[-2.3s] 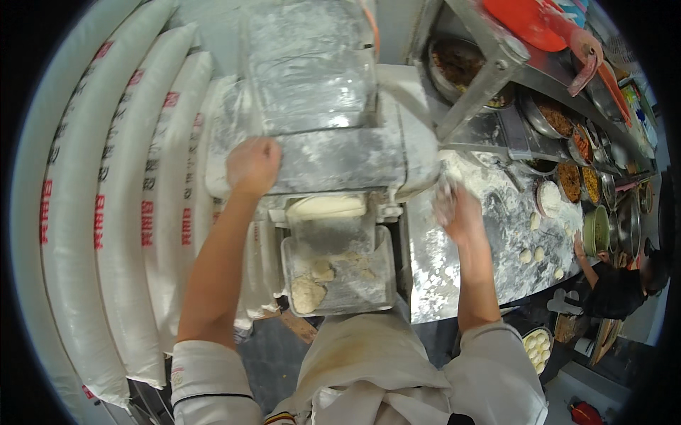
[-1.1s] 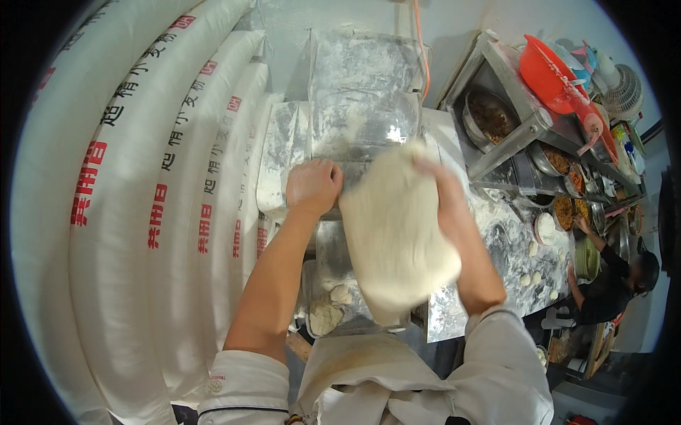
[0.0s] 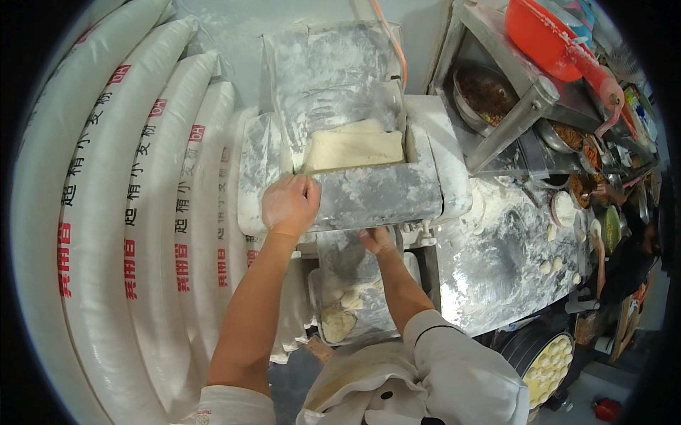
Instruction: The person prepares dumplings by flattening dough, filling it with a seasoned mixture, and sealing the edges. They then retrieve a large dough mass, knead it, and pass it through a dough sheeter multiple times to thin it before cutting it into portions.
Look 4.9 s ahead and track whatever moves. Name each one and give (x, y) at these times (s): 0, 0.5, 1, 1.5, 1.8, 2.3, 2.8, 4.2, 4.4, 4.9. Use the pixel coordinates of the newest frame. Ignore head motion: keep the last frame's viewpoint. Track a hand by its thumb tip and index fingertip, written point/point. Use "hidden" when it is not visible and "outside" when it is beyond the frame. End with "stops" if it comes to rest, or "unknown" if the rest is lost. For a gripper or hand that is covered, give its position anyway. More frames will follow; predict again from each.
large sheet of pale dough: (355, 149) (368, 231) (385, 251) (383, 269) (372, 235) (364, 232) (371, 238) (352, 137) (352, 137) (367, 238)
left hand: (316, 178)/(308, 189) (324, 173)/(314, 183) (324, 170)/(315, 179) (326, 171)/(319, 179) (332, 169)/(325, 176) (340, 164)/(334, 173) (330, 171)/(324, 180) (316, 179)/(308, 189) (313, 180)/(306, 191) (320, 174)/(312, 185)
right hand: (373, 217)/(368, 211) (389, 224)/(380, 220) (400, 269)/(402, 254) (401, 313)/(400, 305) (374, 236)/(372, 232) (406, 197)/(395, 191) (389, 239)/(391, 232) (348, 267)/(342, 259) (374, 211)/(369, 204) (385, 234)/(377, 225)

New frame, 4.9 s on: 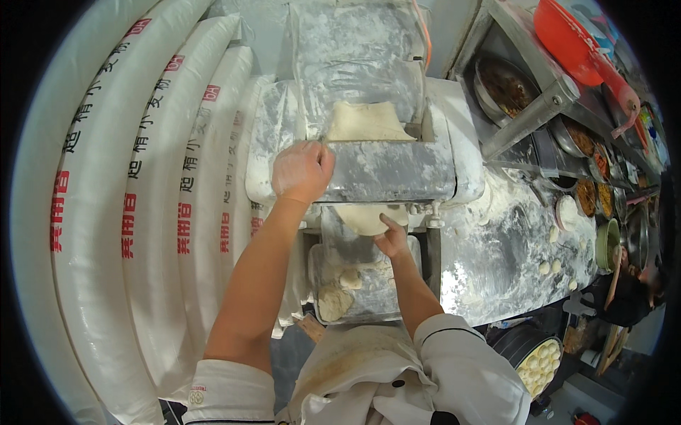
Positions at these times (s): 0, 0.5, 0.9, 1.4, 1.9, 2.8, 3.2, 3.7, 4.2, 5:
large sheet of pale dough: (369, 217) (386, 238) (384, 250) (356, 218) (356, 226) (383, 87) (357, 108) (374, 115) (372, 125) (387, 237)
right hand: (385, 216)/(378, 206) (398, 270)/(398, 255) (400, 305)/(400, 289) (363, 216)/(356, 210) (391, 221)/(378, 215) (418, 37)/(440, 29) (383, 129)/(379, 112) (352, 206)/(348, 199) (378, 202)/(366, 191) (392, 280)/(393, 262)

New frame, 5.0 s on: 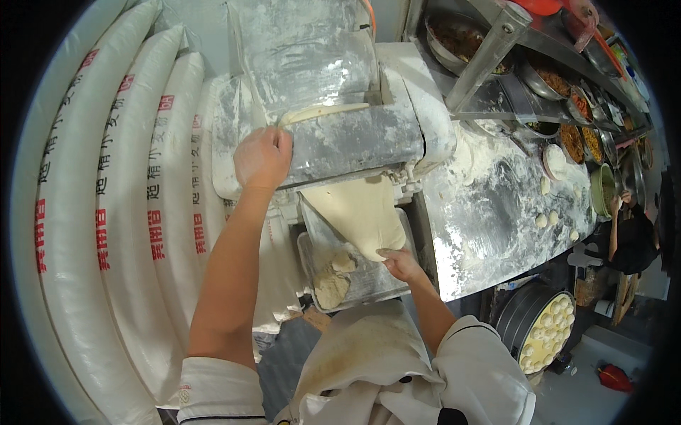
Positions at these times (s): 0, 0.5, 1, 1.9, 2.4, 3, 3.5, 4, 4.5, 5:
large sheet of pale dough: (362, 212) (341, 199) (335, 199) (373, 153) (301, 84) (332, 97) (332, 97) (332, 97) (332, 97) (328, 196)
left hand: (282, 132)/(275, 142) (286, 133)/(280, 143) (295, 130)/(290, 139) (290, 134)/(285, 141) (271, 139)/(269, 148) (261, 140)/(255, 154) (286, 133)/(282, 142) (293, 129)/(289, 137) (282, 138)/(278, 149) (287, 132)/(282, 143)
right hand: (380, 256)/(378, 238) (361, 206)/(357, 200) (368, 163)/(356, 158) (383, 39)/(354, 51) (331, 96)/(327, 84) (464, 133)/(467, 119) (487, 173)/(488, 181) (332, 72)/(335, 63) (348, 201)/(340, 193) (379, 163)/(365, 158)

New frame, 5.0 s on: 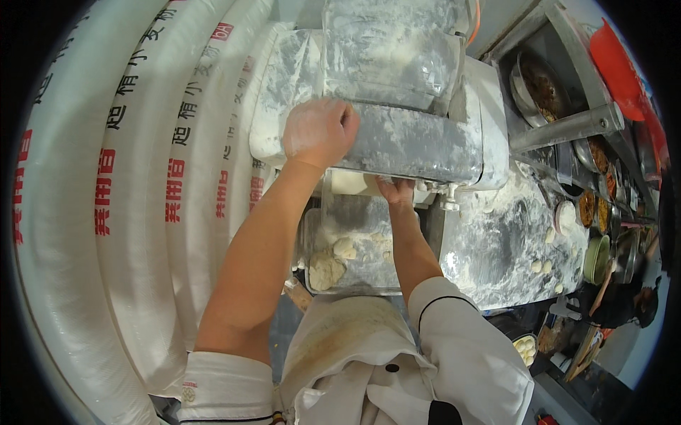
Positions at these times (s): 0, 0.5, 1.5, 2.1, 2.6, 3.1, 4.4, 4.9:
large sheet of pale dough: (356, 183) (363, 200) (397, 74) (370, 92) (377, 190) (383, 208) (360, 197) (405, 240)
left hand: (350, 112)/(340, 121) (339, 116)/(328, 125) (343, 115)/(334, 121) (335, 117)/(325, 127) (344, 111)/(333, 120) (345, 110)/(333, 117) (342, 116)/(333, 123) (353, 111)/(341, 119)
right hand: (412, 164)/(399, 155) (383, 200)/(384, 192) (382, 174)/(379, 152) (389, 170)/(380, 164) (390, 199)/(387, 190) (390, 249)/(390, 235) (387, 198)/(382, 192) (418, 220)/(425, 205)

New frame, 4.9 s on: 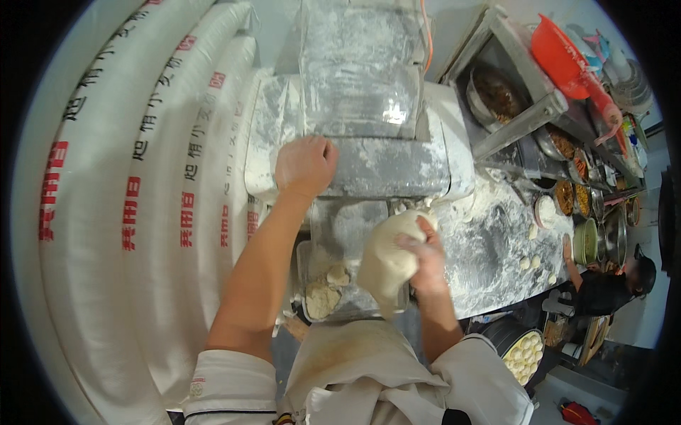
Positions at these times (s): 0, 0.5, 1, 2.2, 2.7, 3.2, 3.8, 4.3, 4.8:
large sheet of pale dough: (392, 255) (371, 90) (385, 104) (359, 235) (363, 244) (356, 219) (353, 223) (381, 236) (365, 75)
left hand: (332, 145)/(322, 154) (328, 147)/(320, 156) (337, 182)/(329, 195) (330, 215)/(343, 218) (350, 271)/(348, 265) (325, 227)/(334, 226) (329, 218)/(322, 211) (378, 244)/(360, 219) (331, 61)/(309, 49)
right hand: (400, 234)/(405, 220) (411, 65)/(424, 53) (383, 254)/(383, 253) (384, 222)/(371, 220) (385, 276)/(380, 269) (377, 227)/(365, 221) (384, 213)/(372, 207) (398, 244)/(394, 235) (421, 70)/(430, 64)

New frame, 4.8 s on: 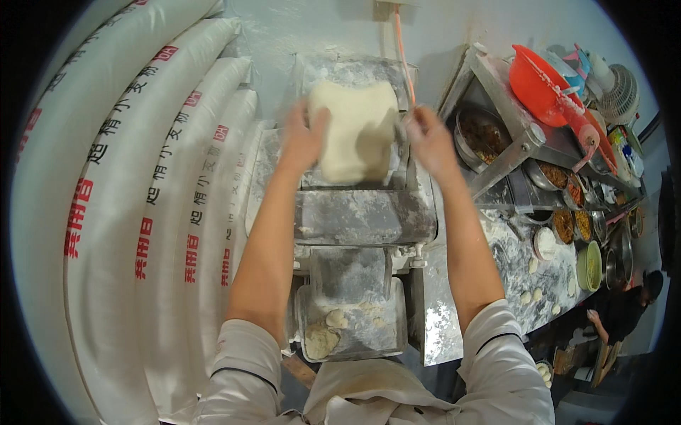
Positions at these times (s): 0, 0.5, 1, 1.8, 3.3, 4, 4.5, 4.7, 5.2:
large sheet of pale dough: (354, 132) (358, 166) (358, 166) (354, 265) (355, 273) (374, 279) (358, 150) (346, 159) (346, 159)
left hand: (323, 119)/(305, 107) (358, 301)/(373, 297) (336, 253)/(323, 244) (322, 265)/(335, 266) (334, 266)/(328, 260) (359, 299)/(341, 265) (345, 188)/(343, 182) (337, 274)/(357, 263) (320, 249)/(316, 244)
right hand: (404, 124)/(413, 116) (358, 313)/(356, 300) (368, 261)/(376, 250) (379, 270)/(369, 266) (370, 271)/(369, 268) (397, 282)/(393, 265) (370, 186)/(370, 178) (328, 306)/(323, 285) (352, 259)/(366, 248)

